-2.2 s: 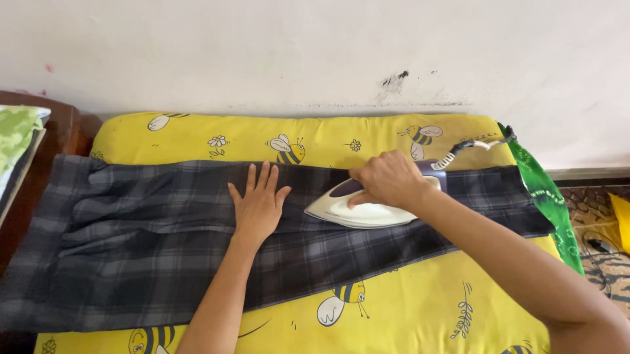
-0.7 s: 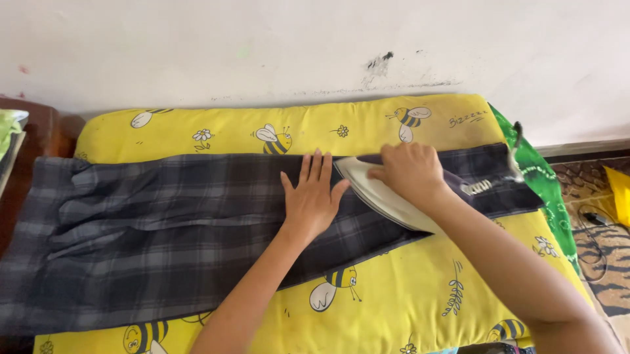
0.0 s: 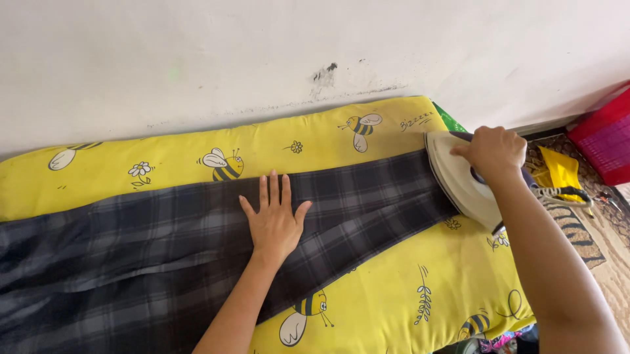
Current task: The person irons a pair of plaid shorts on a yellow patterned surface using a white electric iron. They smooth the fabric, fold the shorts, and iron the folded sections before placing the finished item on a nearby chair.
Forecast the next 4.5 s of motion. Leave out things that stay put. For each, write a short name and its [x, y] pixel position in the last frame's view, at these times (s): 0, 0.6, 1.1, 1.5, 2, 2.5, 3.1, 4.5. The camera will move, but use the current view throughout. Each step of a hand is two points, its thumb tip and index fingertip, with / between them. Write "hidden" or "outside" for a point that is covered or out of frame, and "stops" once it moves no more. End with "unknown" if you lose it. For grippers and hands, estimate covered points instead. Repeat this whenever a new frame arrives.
white and purple electric iron: [471, 184] [478, 193] [493, 203] [451, 176] [491, 167] [353, 203] [473, 216] [436, 138]
left hand: [309, 203]/[285, 177] [311, 204]/[286, 177] [311, 204]/[286, 178] [311, 202]/[286, 179] [310, 201]/[286, 180] [268, 194]/[247, 177] [272, 197]/[247, 176] [273, 198]/[251, 175]
right hand: [448, 154]/[482, 155] [460, 161]/[495, 164] [463, 172]/[498, 175] [430, 145]/[457, 143] [467, 143]/[498, 141] [330, 212]/[343, 187] [440, 196]/[472, 185] [414, 139]/[423, 118]

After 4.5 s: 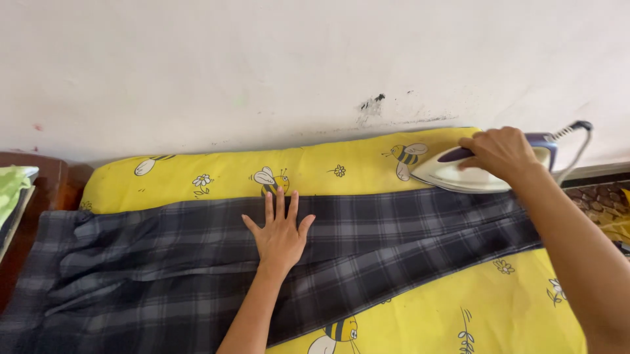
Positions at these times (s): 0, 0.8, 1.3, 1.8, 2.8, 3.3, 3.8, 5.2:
white and purple electric iron: [484, 169] [448, 137] stops
dark plaid shorts: [261, 264] [261, 264] [160, 267] [193, 273] [338, 266] [334, 273] [334, 273] [251, 274]
left hand: [312, 215]/[294, 192] [384, 309]/[368, 263] [341, 341]/[322, 313] [312, 330]/[305, 346] [429, 317]/[403, 303] [307, 243]/[298, 213] [328, 257]/[308, 218] [339, 349]/[338, 331]
right hand: [459, 169]/[471, 147] [502, 231]/[522, 219] [146, 266]/[106, 192] [269, 219]/[266, 205] [448, 204]/[447, 202] [406, 223]/[408, 196] [464, 256]/[472, 239] [329, 189]/[328, 193]

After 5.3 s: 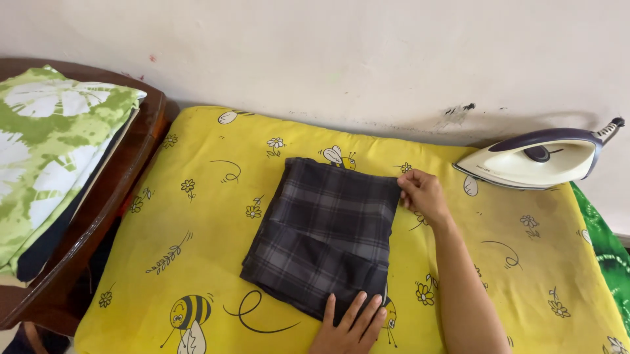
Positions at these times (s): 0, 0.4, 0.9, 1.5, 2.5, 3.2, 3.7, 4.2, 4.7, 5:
white and purple electric iron: [532, 161] [532, 161] [532, 161] [532, 161] [532, 161] [532, 161] [532, 161] [527, 240] [512, 286] [541, 271]
dark plaid shorts: [325, 236] [331, 239] [331, 239] [331, 239] [415, 194] [401, 237] stops
left hand: [380, 329]/[383, 310] [388, 331]/[387, 282] [385, 282]/[379, 235] [328, 195]/[308, 174] [351, 143]/[348, 132] [385, 176]/[380, 153] [431, 249]/[426, 209] [446, 276]/[438, 238] [444, 287]/[436, 253] [431, 321]/[432, 271]
right hand: [399, 180]/[401, 188] [405, 173]/[410, 175] [398, 183]/[401, 171] [359, 209]/[373, 187] [457, 206]/[483, 185] [433, 210]/[438, 184] [527, 153]/[526, 125] [504, 198]/[540, 205] [478, 255]/[511, 248] [506, 237]/[539, 232]

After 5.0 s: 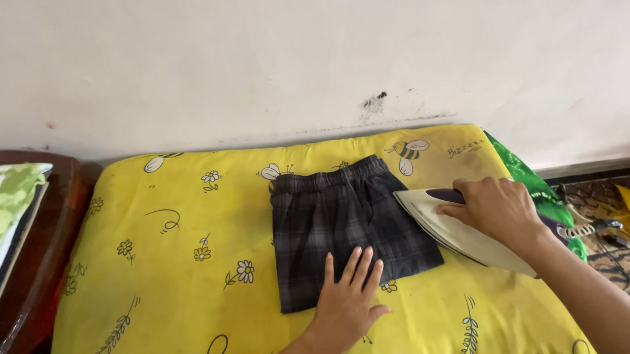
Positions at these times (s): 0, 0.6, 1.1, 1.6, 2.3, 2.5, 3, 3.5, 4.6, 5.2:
white and purple electric iron: [472, 228] [374, 211] [317, 222] [378, 265] [438, 225] [448, 251] [484, 233] [490, 220] [411, 248] [456, 284]
left hand: [392, 307]/[380, 259] [375, 333]/[364, 280] [345, 347]/[327, 294] [314, 322]/[302, 307] [400, 302]/[391, 256] [399, 301]/[390, 255] [386, 288]/[389, 254] [392, 290]/[397, 254] [372, 286]/[378, 264] [379, 286]/[379, 264]
right hand: [435, 207]/[462, 193] [345, 216]/[359, 190] [285, 222]/[299, 204] [350, 266]/[367, 242] [408, 201]/[436, 194] [417, 226]/[445, 216] [447, 215]/[473, 199] [432, 258]/[435, 258] [414, 220]/[394, 189] [451, 257]/[438, 223]

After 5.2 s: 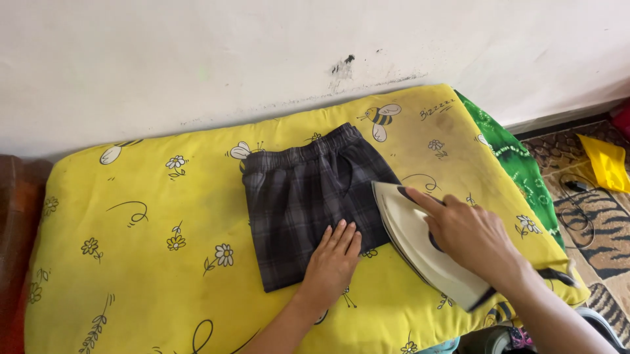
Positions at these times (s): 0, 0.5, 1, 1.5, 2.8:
white and purple electric iron: [431, 244] [323, 194] [315, 192] [443, 195] [391, 114]
dark plaid shorts: [317, 205] [317, 205] [317, 205] [317, 205] [291, 229]
left hand: [359, 255]/[358, 234] [361, 296]/[349, 250] [328, 296]/[316, 269] [278, 276]/[271, 266] [219, 293]/[232, 265]
right hand: [426, 218]/[412, 187] [309, 192]/[306, 173] [284, 189]/[300, 165] [422, 177]/[443, 163] [349, 182]/[343, 169]

